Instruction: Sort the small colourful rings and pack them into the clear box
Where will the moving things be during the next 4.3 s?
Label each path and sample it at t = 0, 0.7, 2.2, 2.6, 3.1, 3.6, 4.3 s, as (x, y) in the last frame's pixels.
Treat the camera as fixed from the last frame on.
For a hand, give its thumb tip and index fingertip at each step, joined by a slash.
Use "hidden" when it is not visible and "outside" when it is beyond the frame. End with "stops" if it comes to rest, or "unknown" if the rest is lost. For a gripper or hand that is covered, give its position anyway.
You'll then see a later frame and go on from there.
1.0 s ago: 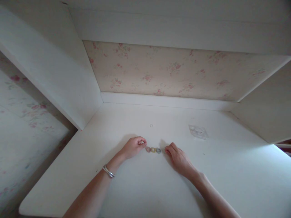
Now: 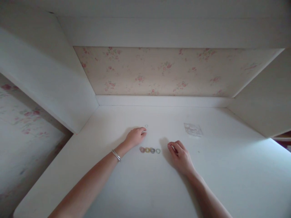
small green ring: (146, 126) (154, 138) (158, 151) stops
left hand: (146, 133)/(146, 131) (154, 139)/(154, 141) (138, 140)/(138, 141) stops

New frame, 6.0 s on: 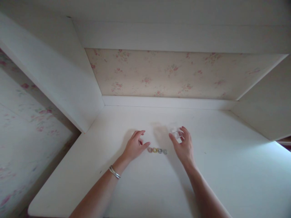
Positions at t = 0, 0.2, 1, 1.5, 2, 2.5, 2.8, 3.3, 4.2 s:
clear plastic compartment box: (176, 134) (158, 138) (157, 141) (156, 141) (154, 142) (145, 134) (148, 132) (151, 134) (154, 136)
clear plastic lid: (176, 132) (159, 136) (158, 138) (158, 138) (163, 138) (180, 134) (177, 132) (176, 139) (177, 138)
left hand: (149, 144)/(146, 133) (156, 151)/(149, 131) (156, 151)/(153, 134) (156, 152)/(153, 134) (157, 151)/(152, 133) (149, 140)/(141, 126) (151, 139)/(147, 126) (153, 140)/(149, 127) (153, 144)/(153, 132)
right hand: (173, 135)/(181, 128) (158, 147)/(164, 136) (158, 149)/(162, 141) (158, 149)/(164, 145) (164, 149)/(169, 146) (185, 136)/(184, 137) (185, 134)/(182, 135) (182, 138)/(179, 137) (184, 140)/(182, 143)

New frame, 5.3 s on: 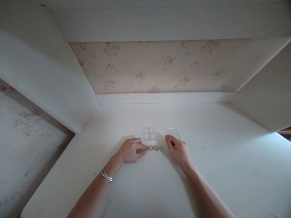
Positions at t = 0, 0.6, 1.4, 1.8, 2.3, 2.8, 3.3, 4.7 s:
small pink ring: (147, 148) (147, 148) (146, 130) (147, 131) (147, 131) (147, 131) hidden hidden
small pink ring: hidden hidden hidden hidden hidden (144, 149) (147, 132) (148, 131)
small pink ring: hidden hidden hidden hidden hidden hidden (144, 148) (140, 137)
left hand: (145, 151)/(149, 150) (146, 150)/(149, 151) (146, 130)/(148, 130) (140, 135)/(141, 135) (139, 140)/(141, 140) (139, 141)/(142, 141) (143, 148)/(144, 145) (140, 138)/(141, 138)
right hand: (167, 138)/(165, 137) (166, 140)/(164, 138) (165, 140)/(162, 139) (160, 143)/(160, 141) (146, 151)/(147, 152) (147, 150)/(147, 153) (150, 131)/(148, 131) (151, 148)/(149, 148)

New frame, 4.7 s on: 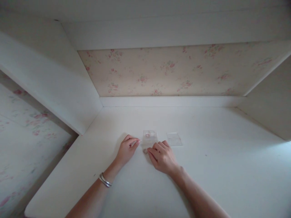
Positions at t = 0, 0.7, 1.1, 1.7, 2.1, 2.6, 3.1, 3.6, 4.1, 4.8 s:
small pink ring: (140, 141) (146, 133) (148, 135) hidden hidden hidden hidden hidden hidden hidden
small pink ring: (145, 151) hidden hidden (144, 151) (153, 136) (148, 134) (147, 136) hidden hidden hidden
small pink ring: hidden hidden hidden hidden hidden (145, 151) (143, 147) (143, 135) (149, 134) (148, 135)
left hand: (139, 142)/(140, 141) (145, 132)/(147, 133) (141, 143)/(142, 144) (142, 145)/(144, 148) (145, 153)/(147, 153) (143, 151)/(146, 153) (143, 147)/(144, 149) (144, 136)/(144, 137) (147, 134)/(149, 135) (138, 144)/(141, 145)
right hand: (150, 152)/(148, 152) (147, 154)/(146, 154) (146, 154)/(147, 155) (149, 150)/(146, 151) (156, 138)/(154, 137) (150, 133)/(149, 134) (159, 137)/(157, 138) (146, 153)/(148, 156) (144, 155)/(146, 159) (145, 154)/(145, 158)

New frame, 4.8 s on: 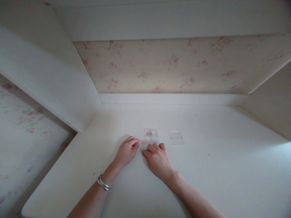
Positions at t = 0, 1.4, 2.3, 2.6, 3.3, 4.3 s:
small pink ring: hidden (144, 153) (148, 133) (149, 134) hidden hidden
small yellow ring: hidden (151, 151) (152, 151) (151, 151) (156, 132) (155, 133)
small yellow ring: hidden hidden hidden hidden (152, 151) (155, 131)
left hand: (139, 142)/(141, 144) (143, 153)/(144, 155) (146, 132)/(148, 133) (144, 142)/(145, 144) (151, 155)/(153, 155) (153, 131)/(154, 133)
right hand: (146, 153)/(146, 157) (159, 136)/(157, 136) (155, 153)/(156, 157) (154, 149)/(152, 152) (159, 132)/(157, 132) (154, 154)/(153, 155)

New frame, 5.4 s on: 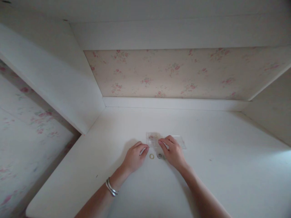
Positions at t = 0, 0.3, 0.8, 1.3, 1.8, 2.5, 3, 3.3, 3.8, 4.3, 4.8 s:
small yellow ring: (152, 156) (153, 158) (152, 155) (156, 138) (158, 136) (155, 138) hidden hidden hidden hidden hidden
left hand: (148, 149)/(150, 150) (152, 160)/(153, 160) (151, 155)/(152, 157) (155, 138)/(155, 140) (157, 134)/(157, 137) (146, 145)/(148, 146) (157, 158)/(159, 157) (157, 158)/(160, 157) (160, 158)/(162, 157) (159, 158)/(160, 159) (158, 158)/(159, 160)
right hand: (161, 143)/(158, 142) (161, 137)/(159, 137) (168, 137)/(165, 137) (158, 152)/(156, 154) (155, 158)/(156, 162) (159, 144)/(157, 145) (161, 135)/(159, 136) (167, 138)/(165, 138) (166, 142)/(165, 142) (165, 143)/(163, 144) (163, 150)/(164, 155)

